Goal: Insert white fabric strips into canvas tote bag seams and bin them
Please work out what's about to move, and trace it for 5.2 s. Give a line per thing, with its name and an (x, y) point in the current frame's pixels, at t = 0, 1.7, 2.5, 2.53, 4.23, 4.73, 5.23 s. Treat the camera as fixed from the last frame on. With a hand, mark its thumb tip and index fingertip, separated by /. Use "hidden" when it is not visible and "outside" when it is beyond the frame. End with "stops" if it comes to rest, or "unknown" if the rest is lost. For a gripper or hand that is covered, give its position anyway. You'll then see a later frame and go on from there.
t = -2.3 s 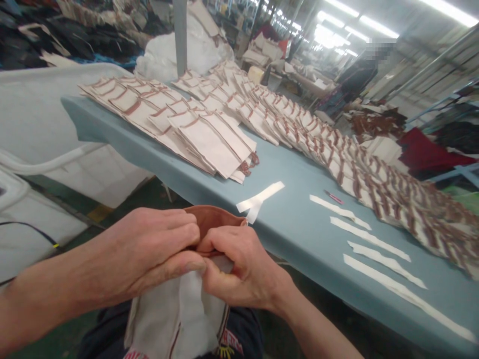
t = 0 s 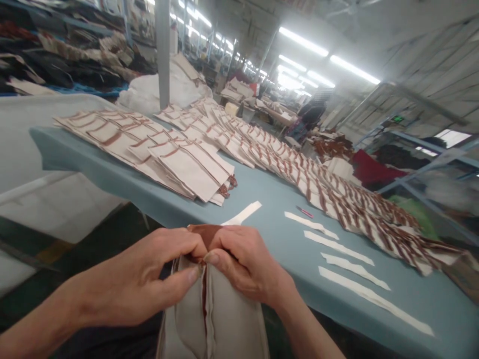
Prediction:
canvas tote bag with brown trim: (208, 304) (170, 302) (181, 315) (181, 315) (194, 322) (191, 323) (182, 313)
left hand: (193, 262)/(192, 280) (199, 263)/(183, 288) (197, 265)/(182, 297) (197, 266)/(182, 297) (190, 267)/(181, 294) (189, 270)/(183, 289) unknown
right hand: (204, 256)/(215, 268) (203, 259)/(204, 272) (199, 278)/(208, 282) (198, 277)/(207, 281) (198, 275)/(213, 279) (194, 275)/(209, 279) (199, 271)/(200, 277)

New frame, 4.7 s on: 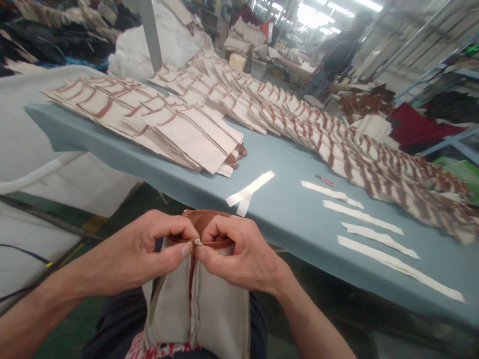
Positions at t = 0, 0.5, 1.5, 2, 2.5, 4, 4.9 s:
canvas tote bag with brown trim: (197, 294) (186, 285) (180, 290) (186, 303) (184, 249) (184, 285) (195, 281)
right hand: (197, 249)/(214, 252) (203, 244)/(205, 250) (165, 264)/(193, 256) (190, 261)/(208, 261) (204, 253)/(201, 267) (219, 251)/(230, 248) (193, 298)/(224, 267)

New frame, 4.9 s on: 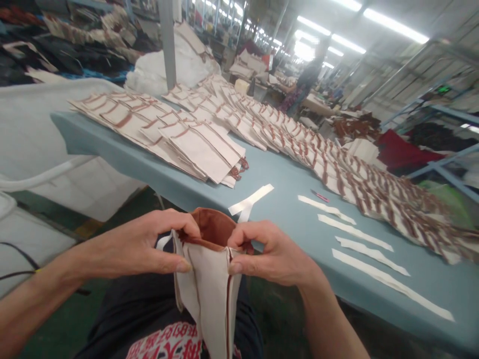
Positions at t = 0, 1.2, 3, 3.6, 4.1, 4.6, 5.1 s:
canvas tote bag with brown trim: (208, 274) (215, 280) (210, 274) (196, 282) (197, 283) (202, 274) (197, 271)
left hand: (185, 262)/(192, 247) (217, 256)/(201, 270) (209, 244)/(203, 263) (202, 256)/(185, 272) (208, 269)/(178, 293) unknown
right hand: (215, 279)/(234, 263) (220, 257)/(223, 263) (215, 248)/(214, 258) (202, 267)/(208, 274) (198, 277)/(218, 281) (239, 247)/(237, 254) (207, 251)/(216, 255)

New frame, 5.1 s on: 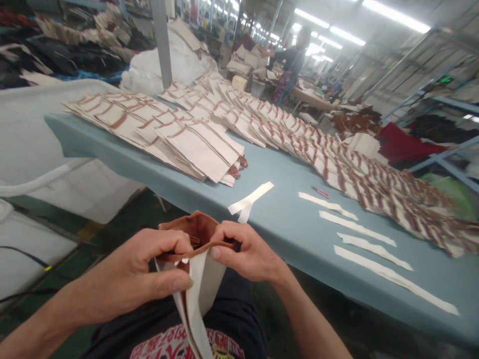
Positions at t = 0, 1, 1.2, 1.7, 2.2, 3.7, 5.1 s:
canvas tote bag with brown trim: (195, 274) (190, 252) (196, 244) (191, 236) (190, 234) (215, 223) (215, 223)
white fabric strip: (245, 211) (245, 211) (245, 211) (244, 210) (243, 212) (249, 210) (326, 156)
left hand: (190, 265)/(172, 280) (186, 228)/(182, 247) (207, 230)/(200, 245) (215, 235)/(205, 251) (213, 239)/(205, 252) (232, 220)/(238, 215) (234, 219)/(240, 214)
right hand: (204, 253)/(215, 257) (230, 234)/(230, 232) (252, 219)/(253, 214) (236, 215)/(244, 201) (234, 211)/(241, 203) (256, 223)/(255, 209) (328, 147)/(324, 154)

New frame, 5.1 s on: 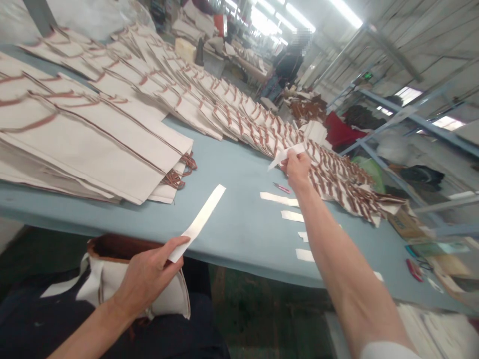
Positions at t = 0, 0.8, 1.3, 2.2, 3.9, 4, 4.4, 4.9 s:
canvas tote bag with brown trim: (135, 277) (135, 277) (135, 277) outside outside outside outside outside
white fabric strip: (286, 155) outside (144, 328) outside outside outside outside outside
left hand: (177, 255)/(188, 241) outside/(189, 312) unknown

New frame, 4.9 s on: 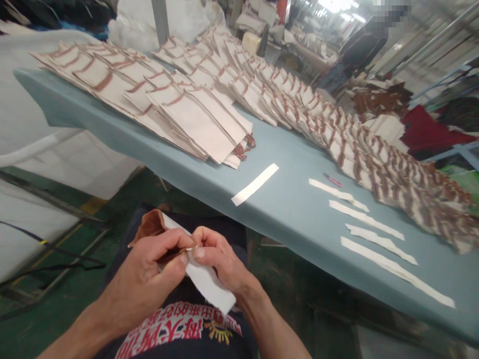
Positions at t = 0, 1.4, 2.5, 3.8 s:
canvas tote bag with brown trim: (176, 249) (189, 265) (193, 254) (199, 260)
white fabric strip: (210, 282) (194, 337) (206, 313) (217, 318)
right hand: (180, 255)/(199, 253) (182, 287)/(209, 285) (199, 270)/(208, 270) (212, 271)/(212, 278)

